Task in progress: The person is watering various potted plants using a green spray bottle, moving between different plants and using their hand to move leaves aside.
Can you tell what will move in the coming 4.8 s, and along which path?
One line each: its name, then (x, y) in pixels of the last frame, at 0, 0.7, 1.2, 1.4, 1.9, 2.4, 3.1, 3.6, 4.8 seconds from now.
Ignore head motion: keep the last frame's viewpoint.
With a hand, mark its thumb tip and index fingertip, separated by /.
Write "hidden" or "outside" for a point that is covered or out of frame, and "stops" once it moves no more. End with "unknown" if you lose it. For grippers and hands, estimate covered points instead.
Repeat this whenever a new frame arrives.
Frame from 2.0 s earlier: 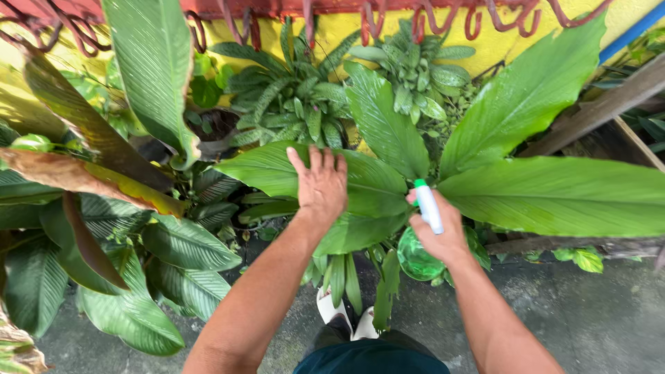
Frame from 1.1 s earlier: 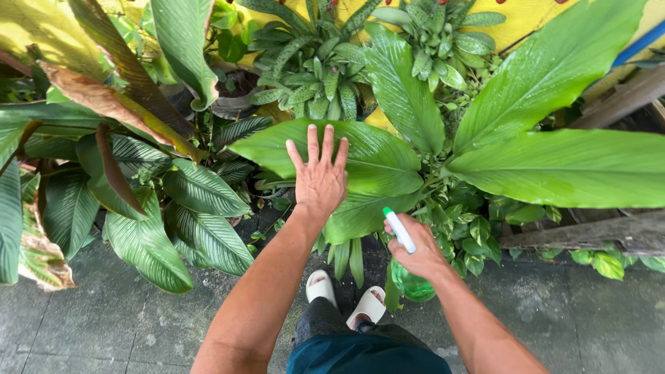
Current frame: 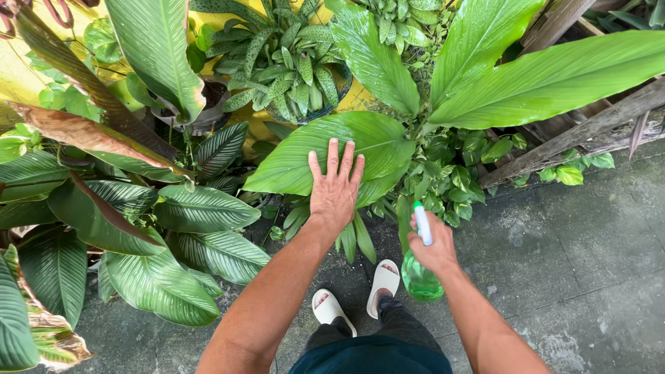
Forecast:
green spray bottle: (422, 263) (396, 252) (392, 204) (388, 187) (388, 149) (369, 145) (336, 146) (332, 129) (366, 129)
broad bright green leaf: (332, 154) (337, 145) (342, 124) (345, 113) (335, 116) (321, 119) (319, 118) (327, 110) (331, 103)
left hand: (349, 196)/(361, 153) (344, 209)/(339, 146) (337, 172)/(325, 109) (345, 169)/(327, 99) (339, 123)/(310, 108) (326, 125)/(312, 104) (312, 127)/(293, 103) (316, 123)/(297, 96) (323, 111)/(312, 76)
right hand: (414, 236)/(414, 223) (386, 227)/(381, 211) (370, 182)/(361, 166) (365, 166)/(357, 156) (370, 124)/(364, 115) (354, 122)/(346, 112) (322, 123)/(315, 110) (316, 116)/(305, 98) (351, 110)/(342, 94)

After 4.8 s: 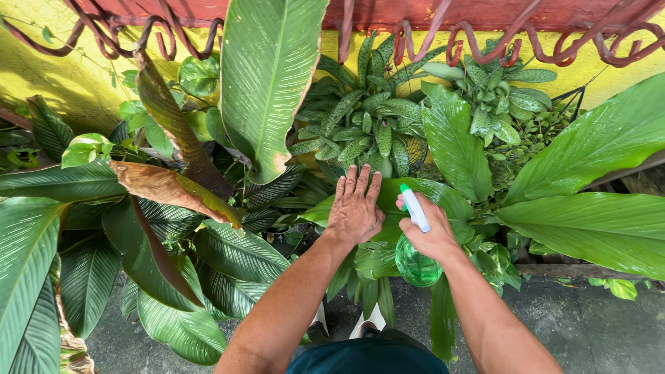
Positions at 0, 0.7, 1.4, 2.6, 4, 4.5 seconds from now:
green spray bottle: (418, 247) (423, 244) (408, 224) (416, 214) (427, 255) (407, 244)
broad bright green leaf: (387, 206) (379, 221) (372, 212) (382, 193) (375, 238) (378, 219)
left hand: (377, 212)/(375, 172) (384, 212)/(377, 172) (374, 213)/(361, 177) (384, 191)/(373, 159) (390, 209)/(376, 180) (373, 207)/(357, 180)
right hand: (407, 222)/(401, 200) (412, 215)/(408, 198) (391, 201)/(384, 187) (413, 186)/(411, 171) (411, 222)/(409, 211) (393, 223)/(387, 206)

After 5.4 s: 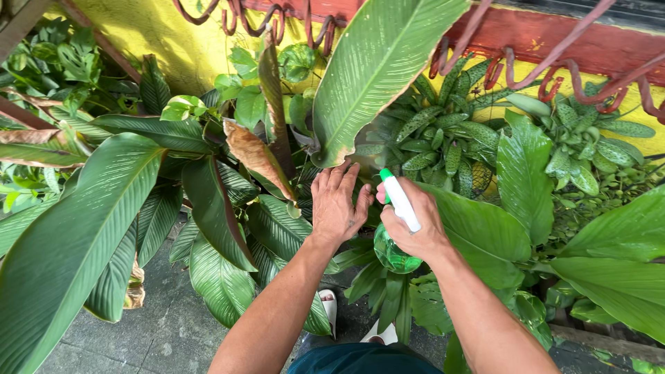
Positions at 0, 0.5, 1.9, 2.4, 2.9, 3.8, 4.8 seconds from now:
green spray bottle: (397, 232) (381, 223) (387, 238) (378, 236) (376, 234) (365, 266) (356, 299)
tall striped leaf with brown edge: (376, 71) (373, 71) (356, 65) (313, 62) (312, 62) (319, 105) (319, 105)
left hand: (367, 188)/(355, 165) (355, 186)/(348, 170) (310, 165)/(303, 166) (298, 163)/(291, 166) (301, 162)/(295, 161) (335, 228)/(329, 220) (307, 235)/(311, 218)
right hand: (389, 209)/(382, 189) (376, 201)/(373, 181) (373, 210)/(369, 195) (363, 208)/(358, 190) (364, 212)/(357, 192) (350, 248)/(340, 232) (341, 279)/(332, 261)

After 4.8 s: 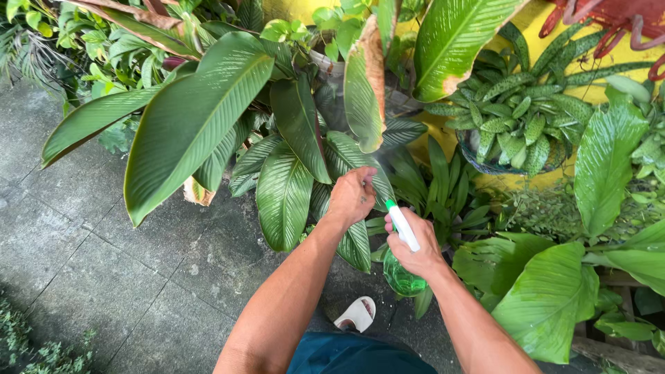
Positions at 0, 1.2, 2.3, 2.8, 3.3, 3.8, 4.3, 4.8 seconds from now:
green spray bottle: (403, 258) (373, 239) (339, 240) (330, 237) (362, 231) (385, 217) (384, 197) (397, 196)
large dark green striped leaf: (195, 119) (195, 119) (238, 142) (245, 133) (253, 123) (304, 169) (298, 174) (304, 192)
left hand: (368, 187)/(374, 173) (304, 171)/(278, 110) (280, 176)/(275, 157) (287, 184)/(255, 140) (309, 172)/(296, 122) (357, 155)/(353, 111) (358, 162)/(362, 116) (378, 173)/(405, 128)
right hand: (394, 236)/(388, 218) (366, 218)/(360, 191) (323, 216)/(319, 203) (312, 213)/(307, 200) (354, 208)/(350, 191) (382, 187)/(384, 157) (382, 166)/(383, 145) (401, 161)/(404, 148)

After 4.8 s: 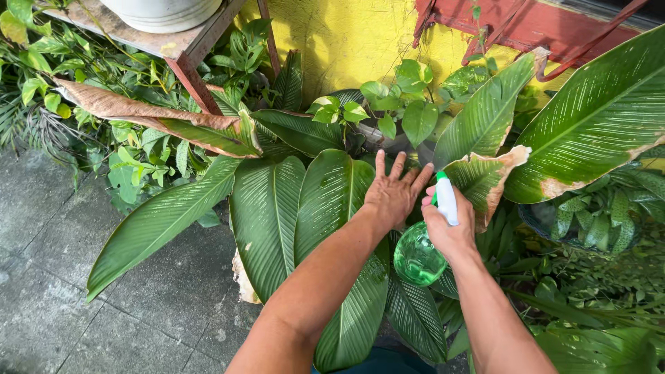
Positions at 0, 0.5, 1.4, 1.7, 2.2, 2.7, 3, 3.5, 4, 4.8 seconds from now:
green spray bottle: (426, 241) (423, 247) (388, 273) (407, 251) (410, 248) (384, 249) (394, 244) (393, 249) (356, 287) (337, 347)
large dark green striped leaf: (341, 255) (270, 227) (221, 202) (230, 197) (227, 188) (218, 183) (215, 182) (209, 182) (207, 187) (214, 242)
left hand: (403, 216)/(428, 169) (356, 205)/(350, 191) (315, 188)/(321, 147) (323, 186)/(334, 147) (325, 180)/(339, 143) (323, 182)/(338, 143) (321, 185)/(337, 145) (320, 183)/(337, 145) (321, 190)/(340, 154) (298, 267)/(318, 228)
right hand: (429, 205)/(430, 191) (417, 215)/(415, 194) (374, 246)/(366, 233) (411, 224)/(415, 205) (417, 220)/(419, 208) (384, 225)/(388, 204) (403, 218)/(410, 201) (403, 225)/(406, 212) (351, 259)/(348, 247) (331, 318)/(330, 297)

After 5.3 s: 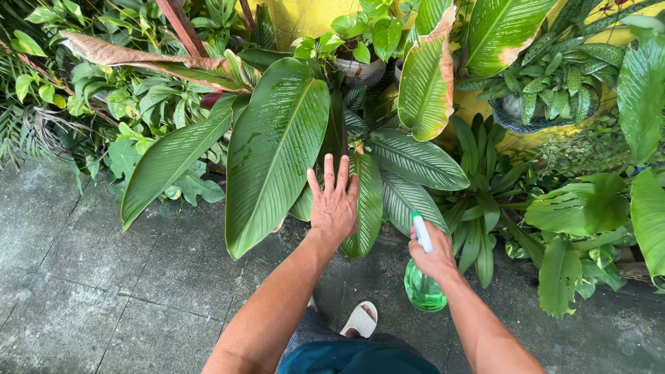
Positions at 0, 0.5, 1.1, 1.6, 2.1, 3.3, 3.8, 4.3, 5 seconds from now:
green spray bottle: (424, 271) (416, 265) (366, 267) (314, 270) (261, 291) (198, 212) (200, 202) (189, 227) (221, 220)
left hand: (349, 214)/(353, 173) (367, 217)/(364, 162) (327, 225)/(302, 172) (257, 231)/(225, 187) (206, 244)/(165, 203) (148, 181)/(125, 144) (163, 174)/(157, 138) (163, 178)/(163, 141) (192, 181)/(191, 143)
right hand: (415, 241)/(414, 230) (405, 238)/(400, 222) (351, 240)/(346, 224) (294, 243)/(289, 225) (235, 260)/(231, 243) (178, 186)/(177, 180) (191, 182)/(190, 169) (182, 209)/(181, 194) (218, 202)/(220, 185)

